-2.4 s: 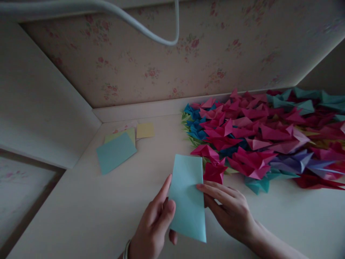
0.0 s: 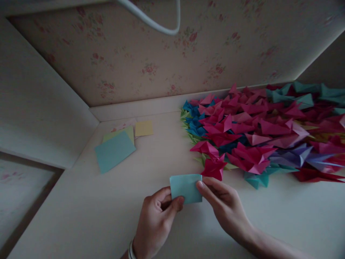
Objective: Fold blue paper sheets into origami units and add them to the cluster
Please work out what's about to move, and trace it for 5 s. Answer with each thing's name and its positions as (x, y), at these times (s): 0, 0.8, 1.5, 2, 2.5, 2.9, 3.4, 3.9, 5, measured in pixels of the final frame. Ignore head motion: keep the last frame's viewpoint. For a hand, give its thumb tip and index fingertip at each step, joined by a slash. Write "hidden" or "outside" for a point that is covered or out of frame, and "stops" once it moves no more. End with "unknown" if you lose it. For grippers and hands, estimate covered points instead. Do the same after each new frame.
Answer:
light blue folded origami paper: (186, 189) (187, 190) (185, 189) (181, 182) (177, 198) (177, 200) (180, 211) (187, 192) (189, 189)
left hand: (186, 197)/(187, 198) (187, 197)/(187, 205) (199, 204)/(201, 210) (172, 183)/(176, 197) (166, 181)/(167, 196) (163, 183)/(167, 191) (170, 184)/(172, 195) (179, 206)/(176, 180) (179, 202)/(181, 178)
right hand: (196, 183)/(196, 193) (198, 180)/(193, 176) (198, 180)/(196, 180) (189, 187)/(187, 188) (181, 209)/(186, 219) (182, 214)/(190, 228) (186, 193)/(190, 215) (197, 178)/(196, 193) (196, 177)/(195, 194)

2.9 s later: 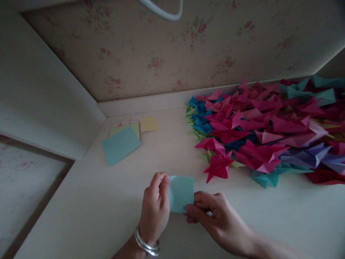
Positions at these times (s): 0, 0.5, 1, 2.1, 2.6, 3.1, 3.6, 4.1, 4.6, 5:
light blue folded origami paper: (181, 194) (184, 204) (192, 186) (194, 184) (181, 179) (179, 174) (181, 169) (180, 168) (182, 170) (180, 172)
left hand: (168, 177)/(171, 185) (174, 178)/(177, 189) (183, 200)/(181, 175) (184, 196)/(186, 173) (168, 177)/(171, 190) (169, 178)/(171, 177) (181, 190)/(184, 185) (179, 184)/(180, 183) (179, 183)/(170, 169) (181, 181)/(182, 186)
right hand: (186, 207)/(194, 222) (191, 188)/(194, 208) (202, 174)/(200, 189) (201, 173)/(200, 189) (199, 200)/(194, 175) (194, 200)/(189, 195) (204, 183)/(201, 190) (199, 183)/(200, 191) (200, 181)/(203, 181) (197, 183)/(199, 177)

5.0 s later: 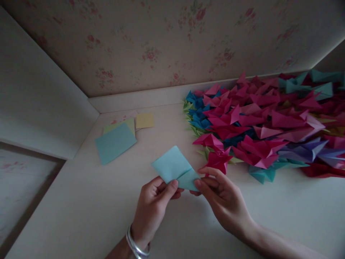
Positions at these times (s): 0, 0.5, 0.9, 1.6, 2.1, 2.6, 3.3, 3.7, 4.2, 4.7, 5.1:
light blue folded origami paper: (177, 170) (176, 174) (176, 178) (179, 177) (171, 166) (172, 179) (188, 170) (185, 172) (186, 173) (187, 175) (189, 179)
left hand: (178, 179)/(180, 184) (181, 181)/(184, 190) (181, 186)/(186, 199) (184, 185)/(187, 198) (169, 174)/(172, 179) (165, 182)/(170, 178) (175, 189)/(181, 180) (173, 187)/(177, 184) (175, 182)/(173, 176) (175, 183)/(175, 178) (176, 187)/(178, 182)
right hand: (195, 181)/(197, 175) (195, 183)/(197, 176) (193, 181)/(195, 173) (186, 193)/(190, 178) (195, 179)/(197, 174) (198, 185)/(200, 163) (202, 189)/(197, 191) (200, 180)/(197, 187) (199, 178)/(198, 185) (196, 179)/(198, 177) (198, 178)/(198, 176)

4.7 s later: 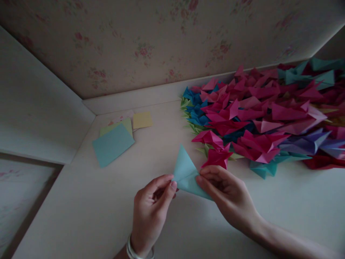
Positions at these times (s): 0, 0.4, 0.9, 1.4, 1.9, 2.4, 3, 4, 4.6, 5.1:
light blue folded origami paper: (187, 175) (189, 179) (188, 179) (187, 174) (186, 179) (191, 181) (178, 173) (195, 200) stops
left hand: (174, 184)/(174, 179) (175, 188)/(177, 183) (175, 188)/(174, 181) (178, 183)/(180, 179) (182, 188)/(186, 199) (185, 192)/(189, 202) (173, 179)/(176, 187) (185, 191)/(186, 203) (188, 195)/(187, 208) (187, 195)/(185, 208)
right hand: (196, 179)/(198, 177) (198, 178)/(197, 175) (199, 179)/(195, 174) (197, 177)/(193, 171) (197, 178)/(191, 174) (186, 194)/(185, 176) (191, 184)/(189, 172) (208, 197)/(197, 193) (208, 200)/(196, 198) (205, 195)/(196, 196)

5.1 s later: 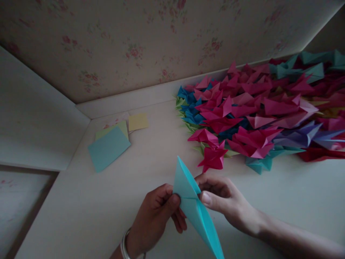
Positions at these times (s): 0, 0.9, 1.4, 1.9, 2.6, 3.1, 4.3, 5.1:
light blue folded origami paper: (193, 201) (193, 201) (193, 197) (189, 190) (194, 188) (205, 209) (186, 198) (188, 220)
left hand: (182, 195)/(182, 209) (185, 195)/(183, 209) (183, 193)/(183, 206) (181, 187)/(185, 191) (179, 185)/(185, 185) (187, 193)/(194, 189) (176, 184)/(178, 197) (181, 191)/(183, 200)
right hand: (199, 195)/(191, 197) (198, 194)/(194, 195) (197, 185)/(197, 187) (198, 185)/(196, 171) (197, 191)/(191, 169) (199, 199)/(190, 178) (190, 182)/(189, 191) (184, 195)/(188, 213)

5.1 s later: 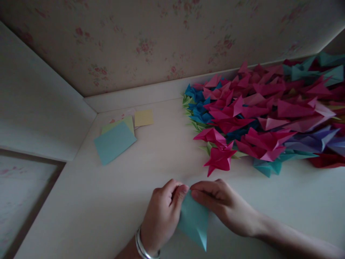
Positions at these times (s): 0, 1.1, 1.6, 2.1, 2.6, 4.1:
light blue folded origami paper: (194, 217) (189, 193) (191, 189) (197, 195) (194, 192) (187, 192)
left hand: (187, 188)/(188, 197) (199, 201)/(196, 197) (203, 206)/(196, 191) (192, 207)/(184, 173) (185, 192)/(187, 184) (189, 202)/(197, 195)
right hand: (191, 192)/(194, 210) (197, 180)/(192, 184) (199, 177)/(194, 180) (199, 174)/(192, 172) (204, 175)/(193, 177) (201, 199)/(193, 199)

